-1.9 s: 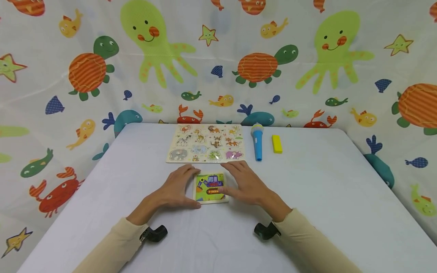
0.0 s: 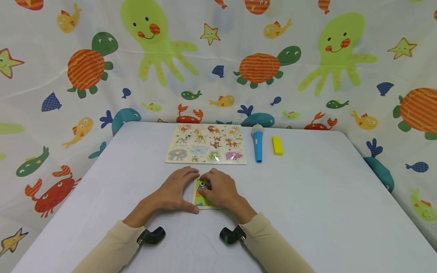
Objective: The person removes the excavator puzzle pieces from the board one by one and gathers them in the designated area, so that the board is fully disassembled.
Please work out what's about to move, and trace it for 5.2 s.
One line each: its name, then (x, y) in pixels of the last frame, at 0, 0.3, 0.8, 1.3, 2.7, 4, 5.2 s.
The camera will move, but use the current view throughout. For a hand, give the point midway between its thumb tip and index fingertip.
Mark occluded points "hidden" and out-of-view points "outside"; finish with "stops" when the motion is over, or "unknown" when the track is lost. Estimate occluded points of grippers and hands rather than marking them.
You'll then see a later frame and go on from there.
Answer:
green jigsaw piece with excavator arm: (202, 184) (203, 183) (202, 183) (203, 182) (213, 171) (233, 169) (233, 174)
right hand: (195, 186) (195, 185) (195, 184) (195, 183) (210, 170) (231, 168) (230, 174)

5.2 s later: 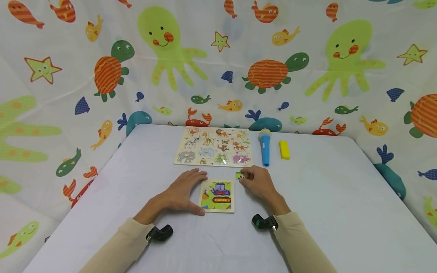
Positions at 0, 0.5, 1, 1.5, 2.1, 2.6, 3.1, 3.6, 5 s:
right hand: (237, 176) (238, 174) (237, 172) (233, 171) (214, 177) (207, 185) stops

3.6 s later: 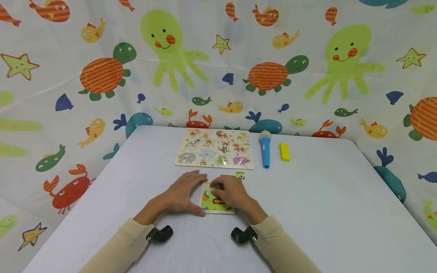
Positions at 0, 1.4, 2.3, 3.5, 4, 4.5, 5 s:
jigsaw piece with purple cab: (217, 187) (218, 185) (219, 182) (252, 175) stops
right hand: (207, 190) (207, 188) (211, 182) (249, 173) stops

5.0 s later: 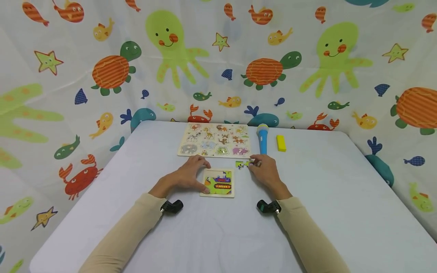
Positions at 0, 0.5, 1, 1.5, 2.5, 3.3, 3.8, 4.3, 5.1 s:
right hand: (247, 162) (247, 162) (247, 161) (238, 159) (219, 175) stops

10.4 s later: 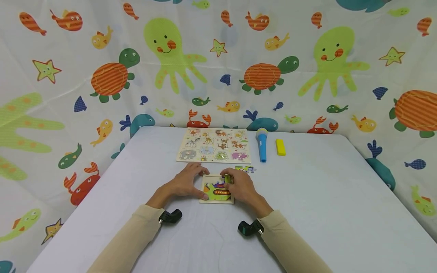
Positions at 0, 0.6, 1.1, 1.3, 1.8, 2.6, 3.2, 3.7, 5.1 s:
green corner jigsaw piece: (228, 179) (229, 177) (238, 168) (244, 162) (258, 163) (264, 168) (263, 169) (263, 168) hidden
right hand: (218, 181) (218, 178) (231, 168) (238, 164) (252, 162) (262, 165) (261, 167) (260, 165) (231, 160)

